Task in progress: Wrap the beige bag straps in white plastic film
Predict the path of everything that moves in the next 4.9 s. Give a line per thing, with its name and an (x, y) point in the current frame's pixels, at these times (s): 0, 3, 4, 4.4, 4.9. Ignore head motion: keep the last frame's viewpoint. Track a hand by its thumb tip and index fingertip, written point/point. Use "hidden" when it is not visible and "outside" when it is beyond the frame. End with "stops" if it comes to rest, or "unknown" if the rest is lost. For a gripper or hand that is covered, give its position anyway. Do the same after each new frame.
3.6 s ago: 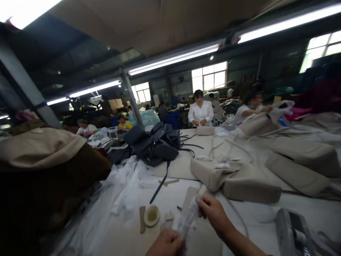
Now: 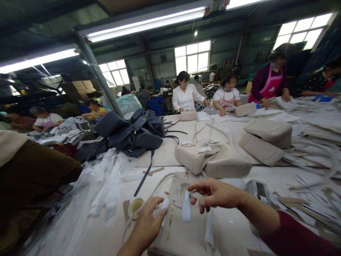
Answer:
beige handbag with straps: (184, 222) (150, 244) outside outside (202, 236)
white plastic film sleeve: hidden (109, 251) (165, 245) (166, 242) (174, 233)
left hand: (165, 211)/(165, 203) (102, 254)/outside outside outside unknown
right hand: (199, 207)/(187, 192) outside (187, 255)/outside (203, 226)/(186, 219) unknown

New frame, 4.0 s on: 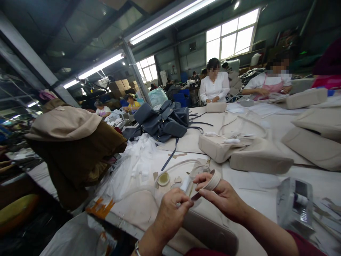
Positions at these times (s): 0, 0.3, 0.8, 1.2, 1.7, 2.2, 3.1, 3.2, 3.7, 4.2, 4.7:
beige handbag with straps: (208, 217) (210, 216) (223, 186) (233, 166) (211, 200) (205, 204) (204, 212) (204, 213) (203, 211) (203, 215) (202, 212)
white plastic film sleeve: (186, 187) (186, 186) (193, 184) (198, 182) (204, 180) (200, 173) (204, 175) (208, 173) (210, 170) (206, 178) (208, 173)
right hand: (201, 190)/(196, 193) (216, 179)/(203, 175) unknown

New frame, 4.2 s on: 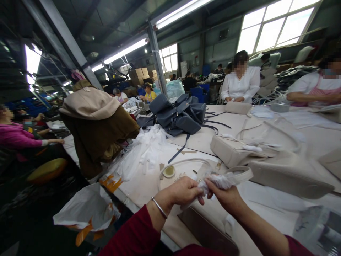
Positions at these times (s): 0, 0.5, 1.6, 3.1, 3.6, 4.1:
beige handbag with straps: (210, 220) (209, 218) (208, 206) outside outside outside
white plastic film sleeve: (217, 182) (221, 177) (209, 178) outside hidden hidden
left hand: (199, 191)/(201, 202) (199, 191)/(200, 201) (142, 168)/(143, 172) (322, 115)/(317, 103) (222, 133)/(216, 130) (221, 134)/(218, 136)
right hand: (208, 177)/(210, 186) (210, 175)/(213, 184) (231, 184)/(228, 177) outside unknown

